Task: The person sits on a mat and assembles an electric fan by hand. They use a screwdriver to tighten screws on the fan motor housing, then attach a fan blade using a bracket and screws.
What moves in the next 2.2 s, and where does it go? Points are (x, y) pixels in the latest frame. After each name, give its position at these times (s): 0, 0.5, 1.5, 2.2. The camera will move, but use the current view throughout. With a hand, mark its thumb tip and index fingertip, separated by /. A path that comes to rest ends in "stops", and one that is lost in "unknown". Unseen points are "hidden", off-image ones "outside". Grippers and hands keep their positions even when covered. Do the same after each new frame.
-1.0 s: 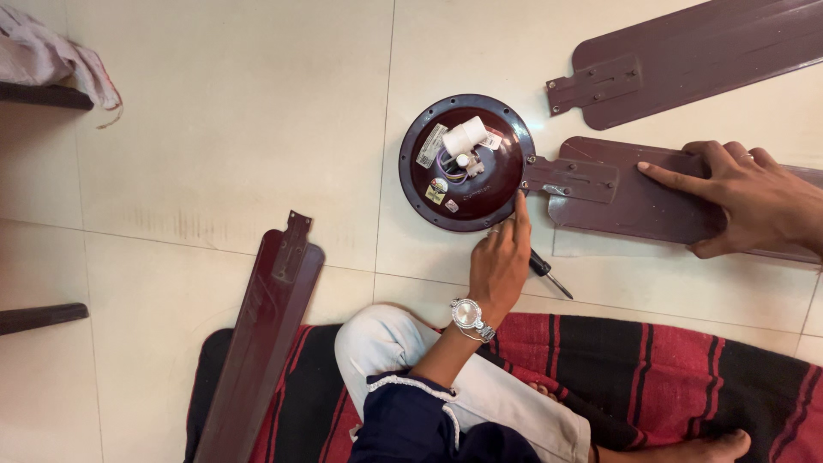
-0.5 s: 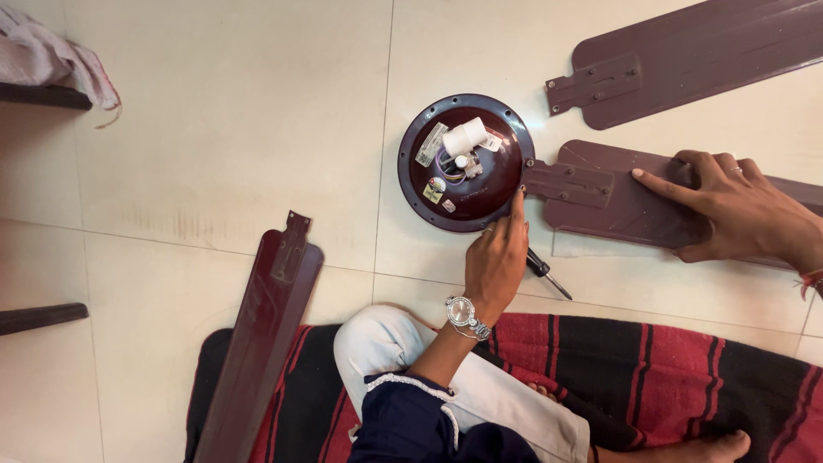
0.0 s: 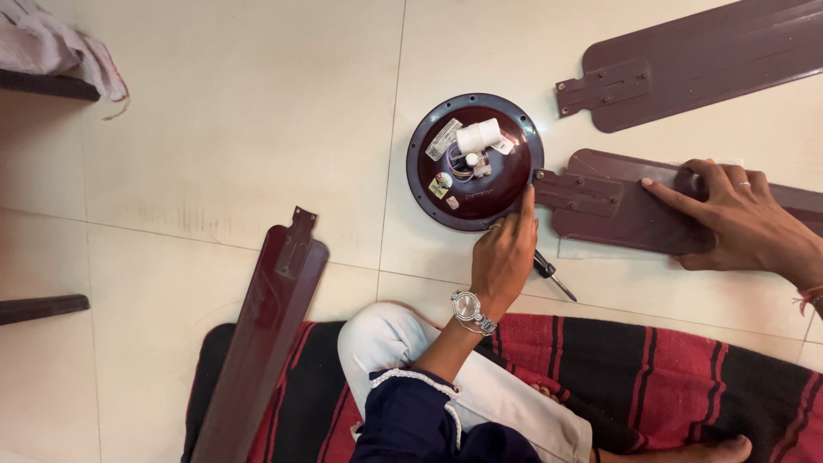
dark maroon fan blade with bracket: (688, 212) (697, 218) (685, 291) (684, 304)
left hand: (536, 221)/(527, 185) (523, 214)/(515, 189) (550, 228)/(542, 227) (553, 222)/(537, 213)
right hand: (671, 269)/(648, 189) (694, 274)/(678, 190) (681, 346)/(656, 261) (664, 360)/(655, 264)

